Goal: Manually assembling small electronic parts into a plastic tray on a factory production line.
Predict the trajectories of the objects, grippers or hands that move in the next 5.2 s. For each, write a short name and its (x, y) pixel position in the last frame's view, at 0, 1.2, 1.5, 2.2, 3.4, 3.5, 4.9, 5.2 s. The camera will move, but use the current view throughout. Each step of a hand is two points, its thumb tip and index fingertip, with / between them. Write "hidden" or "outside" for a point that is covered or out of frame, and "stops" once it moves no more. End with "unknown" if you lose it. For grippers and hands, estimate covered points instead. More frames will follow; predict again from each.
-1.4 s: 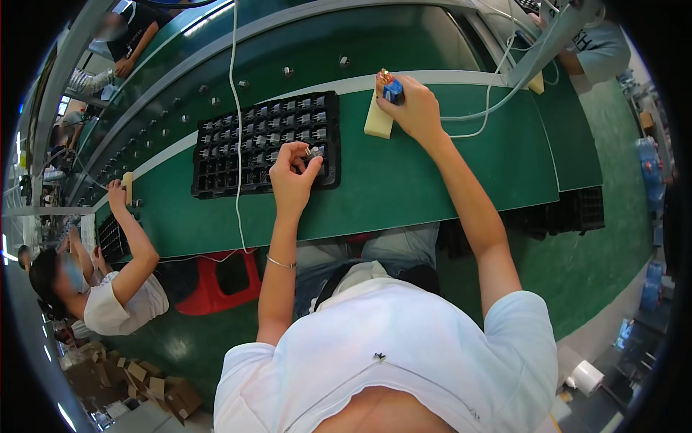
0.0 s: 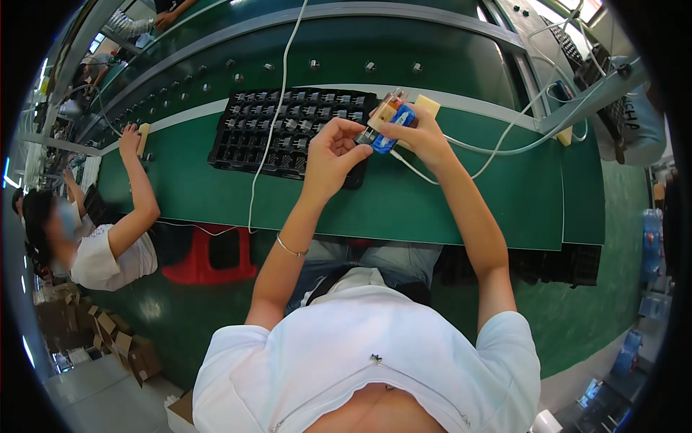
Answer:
blue handheld tester with cable: (390, 123) (433, 113) (431, 115) (430, 113) (377, 118) (378, 123) (429, 116) (429, 114)
small gray pronged component: (365, 136) (412, 123) hidden hidden (391, 63) stops
small gray pronged component: hidden hidden hidden (339, 148) (347, 133) (350, 134) hidden hidden
small gray pronged component: hidden hidden hidden hidden hidden hidden (278, 141) (296, 135)
left hand: (370, 149)/(362, 131) (343, 164)/(314, 168) (343, 165)/(324, 164) (339, 150)/(326, 150) (351, 140)/(342, 133) (353, 141)/(344, 134) (289, 138)/(274, 144) (301, 139)/(292, 134)
right hand: (381, 128)/(377, 115) (415, 123)/(417, 110) (419, 122)/(432, 105) (417, 119)/(428, 109) (371, 120)/(368, 105) (369, 124)/(365, 111) (420, 125)/(431, 111) (420, 122)/(430, 111)

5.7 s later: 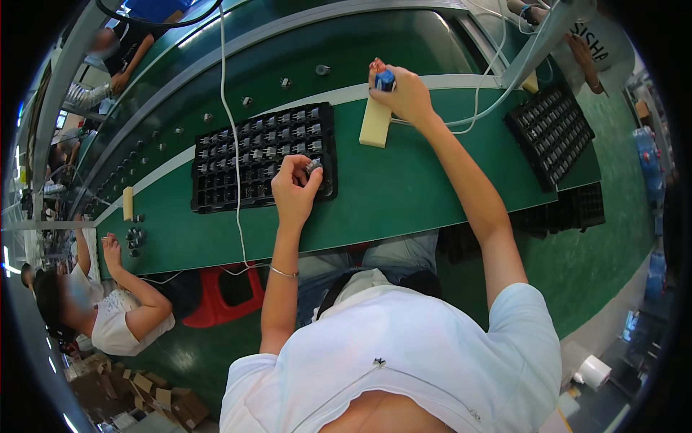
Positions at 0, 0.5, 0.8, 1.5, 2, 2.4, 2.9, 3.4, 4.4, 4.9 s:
blue handheld tester with cable: (384, 79) (378, 50) (356, 101) (352, 126) (353, 129) (390, 110) (390, 107) (390, 107) (386, 58) (373, 48)
small gray pronged component: (314, 167) (310, 163) (316, 147) (327, 144) (320, 148) (363, 126) hidden hidden hidden hidden
small gray pronged component: hidden hidden hidden hidden hidden hidden hidden (262, 161) (290, 163) (296, 176)
left hand: (317, 170)/(309, 164) (315, 166)/(311, 157) (319, 147)/(315, 138) (334, 148)/(324, 144) (335, 146)/(325, 143) (283, 156)/(267, 162) (273, 162)/(256, 173) (269, 161)/(260, 164) (291, 165)/(291, 159) (278, 171)/(293, 162)
right hand: (373, 90)/(382, 78) (371, 63)/(383, 56) (344, 108)/(343, 99) (345, 134)/(337, 126) (348, 139)/(340, 128) (376, 118)/(378, 99) (379, 118)/(391, 99) (380, 119)/(391, 103) (376, 70)/(387, 61) (365, 62)/(373, 54)

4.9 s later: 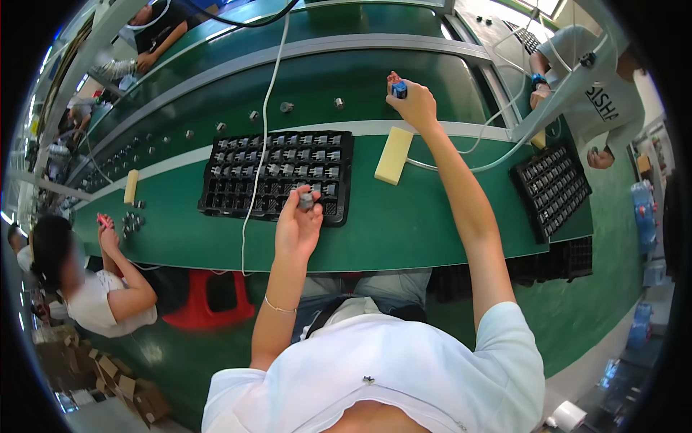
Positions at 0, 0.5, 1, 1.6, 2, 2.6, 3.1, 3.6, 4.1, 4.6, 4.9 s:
blue handheld tester with cable: (398, 88) (368, 163) (361, 166) (366, 168) (418, 141) (404, 145) (404, 144) (408, 110) (408, 83) (362, 158) (364, 165)
small gray pronged component: (306, 200) (334, 183) (337, 181) (343, 187) (401, 154) hidden hidden hidden hidden (390, 108) (390, 108)
small gray pronged component: hidden hidden hidden hidden hidden (289, 179) (317, 180) (320, 183) (315, 172) (340, 172) (345, 176)
left hand: (290, 192)/(305, 186) (337, 184)/(333, 170) (342, 183)/(334, 174) (351, 190)/(336, 179) (303, 185)/(281, 190) (300, 177)/(289, 180) (322, 180)/(312, 174) (324, 183)/(314, 177) (319, 179)/(313, 170) (340, 182)/(335, 168) (346, 183)/(341, 172)
right hand: (388, 100)/(398, 93) (359, 157)/(345, 153) (358, 157)/(348, 157) (362, 170)/(349, 162) (405, 147)/(418, 133) (393, 154)/(406, 140) (394, 156)/(406, 142) (395, 119)/(407, 115) (397, 94)/(409, 90) (352, 162)/(348, 149) (355, 169)/(348, 160)

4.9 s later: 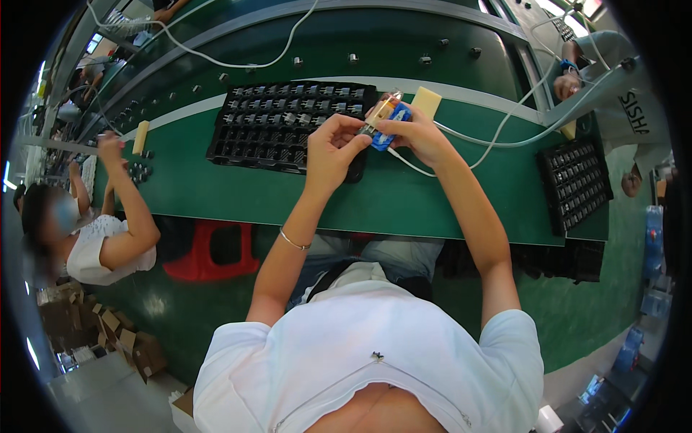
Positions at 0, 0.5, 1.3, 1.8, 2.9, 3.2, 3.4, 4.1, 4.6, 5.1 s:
blue handheld tester with cable: (388, 121) (446, 109) (439, 111) (439, 109) (409, 89) (391, 110) (390, 116) (438, 109) stops
small gray pronged component: (367, 130) (428, 116) hidden hidden hidden (426, 60) stops
small gray pronged component: hidden hidden (250, 115) (282, 121) (350, 120) (366, 120) (369, 122) hidden hidden hidden
small gray pronged component: hidden hidden hidden hidden hidden hidden hidden hidden (292, 116) (340, 131)
left hand: (368, 138)/(363, 126) (232, 115)/(222, 115) (233, 112)/(235, 115) (263, 115)/(280, 114) (349, 127)/(350, 115) (364, 131)/(362, 115) (368, 132)/(360, 121) (246, 111)/(234, 120) (292, 116)/(286, 112) (343, 135)/(337, 128)
right hand: (378, 124)/(372, 115) (433, 111)/(444, 97) (425, 119)/(442, 101) (425, 116)/(442, 99) (397, 89)/(391, 82) (380, 117)/(374, 106) (380, 122)/(373, 111) (425, 115)/(440, 99) stops

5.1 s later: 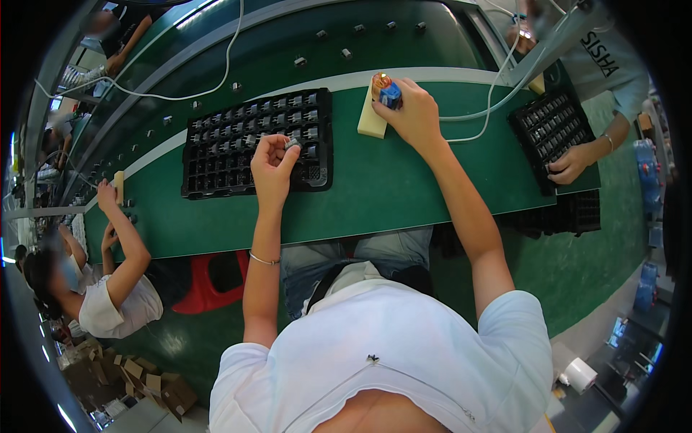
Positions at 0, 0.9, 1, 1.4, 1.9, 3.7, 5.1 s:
blue handheld tester with cable: (388, 91) (378, 38) (364, 57) (333, 115) (405, 90) (392, 47) (418, 84)
small gray pronged component: (292, 144) (290, 145) (291, 142) (304, 138) (378, 105) hidden (362, 53)
small gray pronged component: hidden hidden hidden hidden hidden (285, 151) (394, 98)
left hand: (295, 147)/(288, 142) (299, 143)/(295, 132) (298, 142)/(294, 133) (315, 138)/(308, 130) (224, 140)/(209, 145) (290, 150)/(285, 144) (245, 131)/(225, 140)
right hand: (375, 104)/(387, 84) (364, 52)/(375, 45) (348, 66)/(351, 57) (321, 127)/(318, 114) (388, 97)/(392, 81) (380, 60)/(392, 52) (396, 92)/(402, 82)

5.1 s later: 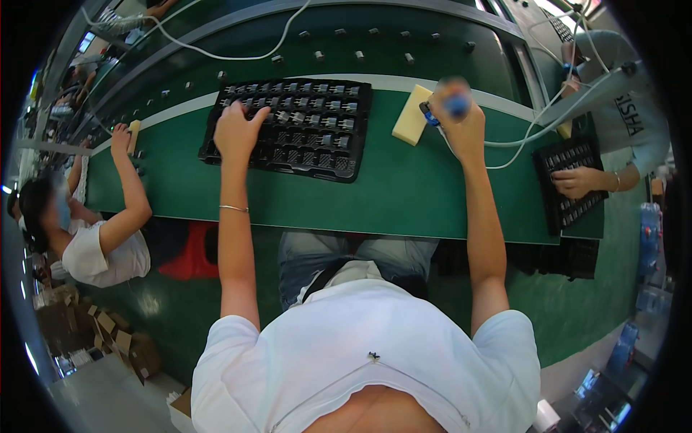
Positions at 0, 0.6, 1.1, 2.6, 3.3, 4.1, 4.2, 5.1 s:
blue handheld tester with cable: (452, 102) (432, 109) (432, 109) (381, 115) (452, 103) (430, 106) (428, 106) (438, 50)
small gray pronged component: (426, 109) hidden hidden (408, 61) stops
small gray pronged component: hidden (270, 112) (317, 129) (359, 126) (432, 111) hidden hidden hidden
small gray pronged component: hidden hidden hidden hidden hidden (276, 105) (281, 109) (339, 137)
left hand: (269, 109)/(246, 113) (273, 110)/(263, 112) (323, 132)/(315, 125) (362, 135)/(349, 124) (225, 100)/(222, 97) (261, 98)/(277, 95) (269, 101)/(286, 101) (329, 135)/(332, 132)
right hand: (429, 104)/(437, 95) (417, 115)/(434, 99) (418, 116)/(435, 100) (370, 120)/(365, 106) (436, 105)/(449, 92) (416, 114)/(430, 99) (416, 114)/(430, 99) (428, 59)/(441, 54)

